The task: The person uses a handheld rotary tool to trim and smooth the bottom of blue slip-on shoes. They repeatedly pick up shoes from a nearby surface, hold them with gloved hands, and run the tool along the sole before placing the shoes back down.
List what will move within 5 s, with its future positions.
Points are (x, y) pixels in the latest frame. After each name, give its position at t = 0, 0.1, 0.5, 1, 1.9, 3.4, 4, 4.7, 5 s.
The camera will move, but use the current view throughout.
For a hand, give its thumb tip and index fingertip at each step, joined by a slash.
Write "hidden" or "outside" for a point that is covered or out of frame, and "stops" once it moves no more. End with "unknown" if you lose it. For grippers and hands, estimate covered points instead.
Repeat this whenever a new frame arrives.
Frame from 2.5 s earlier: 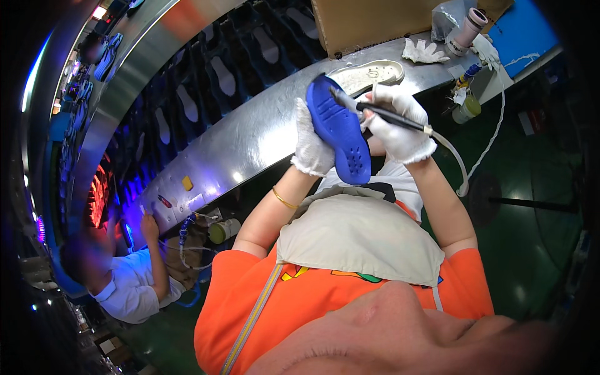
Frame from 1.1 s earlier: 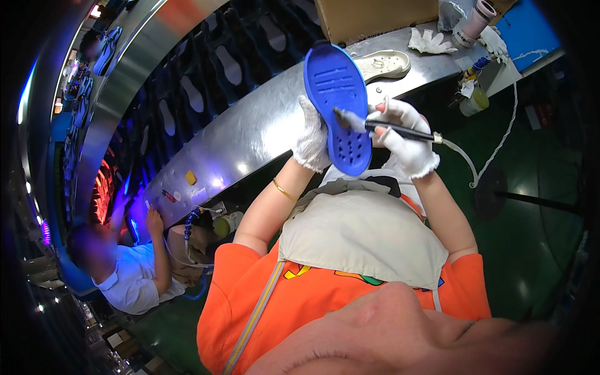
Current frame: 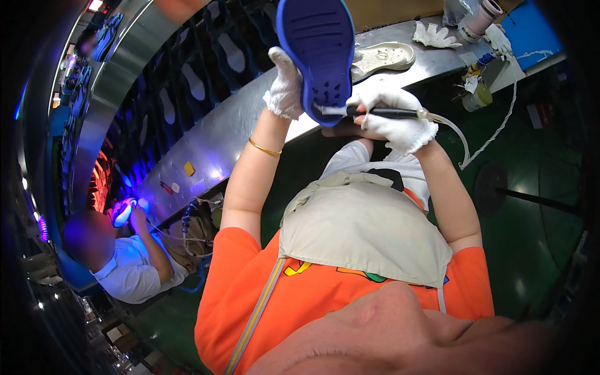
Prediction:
black pen-shaped tool with hose: (373, 112) (372, 117) (372, 118) (380, 105) (393, 88) (380, 120) (380, 130) (382, 116) (392, 115)
blue shoe sole: (321, 54) (328, 56) (330, 70) (322, 72) (341, 104) (322, 65) (327, 65) (352, 87) (352, 93)
left hand: (265, 54)/(340, 38) (280, 51)/(348, 42) (317, 38)/(343, 58) (315, 39)/(336, 65) (317, 82)/(350, 76) (274, 77)/(322, 54) (277, 60)/(333, 47) (338, 60)/(358, 68) (334, 58)/(358, 71)
right hand: (362, 123)/(361, 111) (361, 129)/(355, 122) (361, 130)/(353, 121) (366, 119)/(360, 109) (372, 89)/(375, 75) (362, 125)/(362, 114) (370, 138)/(368, 129) (362, 130)/(356, 123) (374, 139)/(381, 124)

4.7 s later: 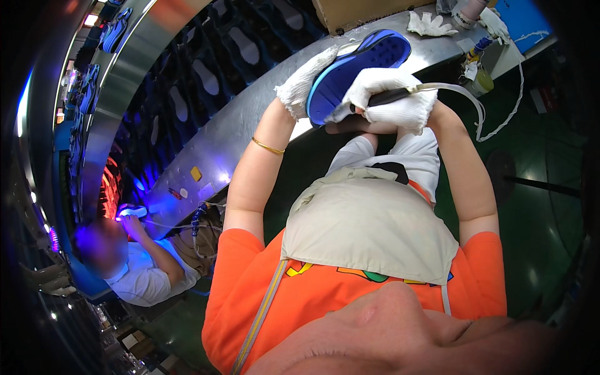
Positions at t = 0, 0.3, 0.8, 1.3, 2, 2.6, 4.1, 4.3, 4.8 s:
black pen-shaped tool with hose: (380, 99) (390, 98) (378, 96) (382, 70) (382, 53) (402, 67) (384, 82) (361, 116) (361, 97)
blue shoe sole: (349, 75) (349, 80) (331, 67) (340, 76) (314, 44) outside hidden hidden hidden
blue shoe sole: hidden hidden (113, 29) (113, 29) (113, 29) (113, 29) (333, 119) (333, 116) (340, 118)
left hand: (333, 49)/(354, 56) (329, 47)/(353, 59) (293, 64)/(339, 57) (308, 68)/(348, 58) (276, 33)/(320, 29) outside (280, 76)/(339, 67) (277, 82)/(327, 67) (292, 92)/(331, 71)
right hand: (362, 115)/(356, 108) (374, 122)/(380, 106) (360, 102)/(355, 94) (359, 71)/(358, 61) (372, 54)/(366, 48) (386, 74)/(387, 63) (366, 89)/(367, 68) (352, 112)/(348, 108) (344, 100)/(345, 81)

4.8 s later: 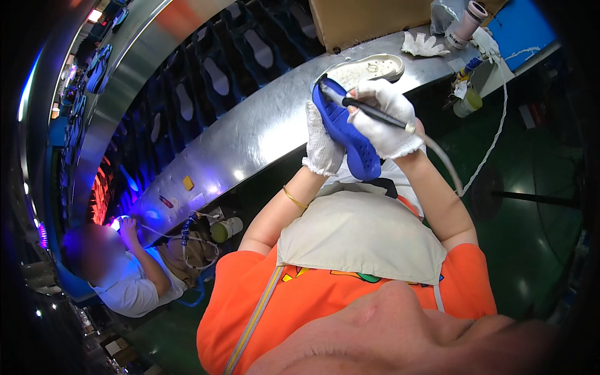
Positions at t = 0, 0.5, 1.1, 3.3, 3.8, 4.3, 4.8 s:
black pen-shaped tool with hose: (367, 110) (370, 136) (377, 152) (374, 112) (382, 104) (361, 136) (361, 135)
blue shoe sole: (345, 129) (333, 132) (332, 124) (294, 73) (331, 119) (323, 110) (308, 100)
left hand: (305, 102)/(339, 86) (286, 100)/(332, 93) (283, 113)/(348, 107) (268, 50)/(296, 53) (304, 98)/(335, 90) (285, 91)/(325, 81) (262, 86)/(311, 73)
right hand: (353, 112)/(354, 95) (356, 143)/(354, 128) (364, 154)/(368, 149) (365, 124)/(366, 118) (363, 108)/(366, 96) (348, 137)/(345, 122) (346, 143)/(343, 130)

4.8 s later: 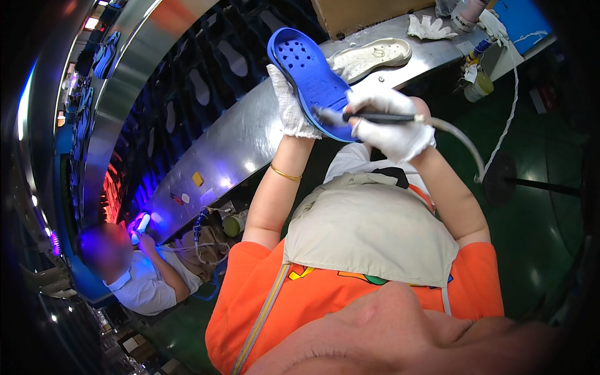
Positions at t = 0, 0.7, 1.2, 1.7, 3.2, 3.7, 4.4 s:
black pen-shaped tool with hose: (371, 117) (368, 115) (371, 109) (373, 117) (373, 102) (374, 79) (370, 82)
blue shoe sole: (314, 84) (315, 57) (317, 59) (320, 60) (328, 73) (336, 83) (310, 67)
left hand: (266, 72)/(316, 56) (272, 71)/(315, 50) (270, 57)/(318, 42) (268, 54)/(327, 43) (289, 71)/(331, 64) (303, 76)/(337, 63) (276, 61)/(311, 50)
right hand: (356, 126)/(353, 113) (355, 120)/(354, 111) (358, 120)/(357, 113) (363, 127)/(365, 121) (353, 116)/(351, 109) (353, 81)/(353, 73) (361, 79)/(359, 78)

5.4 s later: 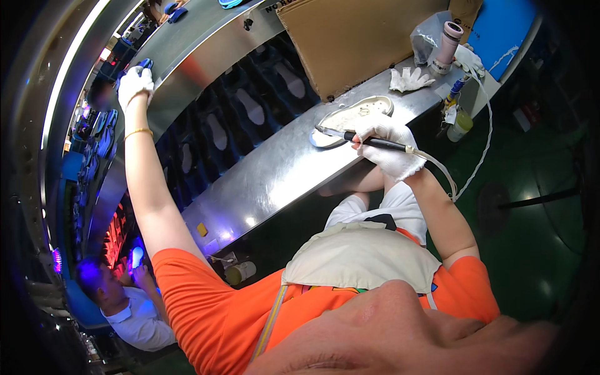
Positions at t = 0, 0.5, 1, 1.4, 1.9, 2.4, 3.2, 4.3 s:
black pen-shaped tool with hose: (369, 142) (366, 146) (379, 138) (366, 142) (366, 153) (353, 175) (369, 190) (358, 180)
blue shoe sole: (142, 73) (134, 86) (253, 126) (333, 173) (334, 172) (329, 174) (325, 172) (304, 134)
left hand: (147, 68)/(142, 70) (134, 79)/(122, 84) (240, 117)/(266, 108) (289, 144)/(330, 132) (292, 152)/(327, 138) (289, 155)/(326, 141) (285, 165)/(342, 158) (262, 135)/(317, 116)
right hand: (358, 151)/(359, 143) (356, 154)/(354, 146) (368, 141)/(367, 124) (353, 146)/(353, 133) (351, 158)/(350, 147) (342, 177)/(338, 166) (356, 193)/(358, 186) (350, 195)/(346, 188)

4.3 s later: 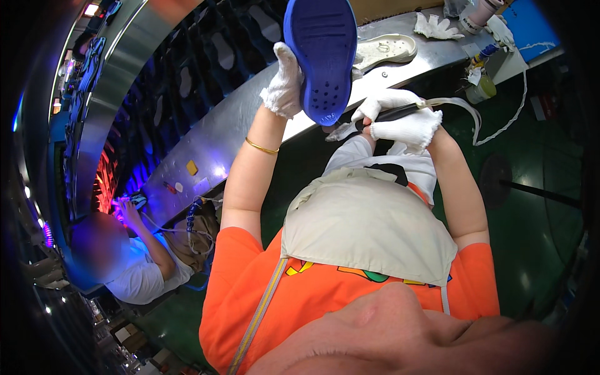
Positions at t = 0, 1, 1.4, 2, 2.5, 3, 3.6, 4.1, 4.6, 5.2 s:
black pen-shaped tool with hose: (382, 117) (379, 103) (386, 94) (379, 93) (361, 122) (365, 119) (365, 120) (369, 128) (371, 116) (384, 103)
blue shoe sole: (323, 56) (316, 70) (304, 89) (334, 99) (313, 83) (318, 68) (315, 59) (314, 59) (344, 79) (340, 93)
left hand: (275, 50)/(341, 38) (305, 32)/(330, 51) (279, 63)/(315, 63) (292, 78)/(335, 67) (276, 69)/(315, 55) (289, 73)/(322, 61) (267, 62)/(315, 44) (268, 49)/(323, 40) (322, 51)/(347, 61) (336, 61)/(356, 76)
right hand: (372, 132)/(368, 124) (365, 116)/(364, 106) (371, 99)/(373, 86) (359, 97)/(359, 83) (345, 125)/(344, 111) (349, 123)/(350, 111) (355, 125)/(351, 118) (356, 140)/(356, 130) (359, 132)/(354, 126) (376, 119)/(371, 110)

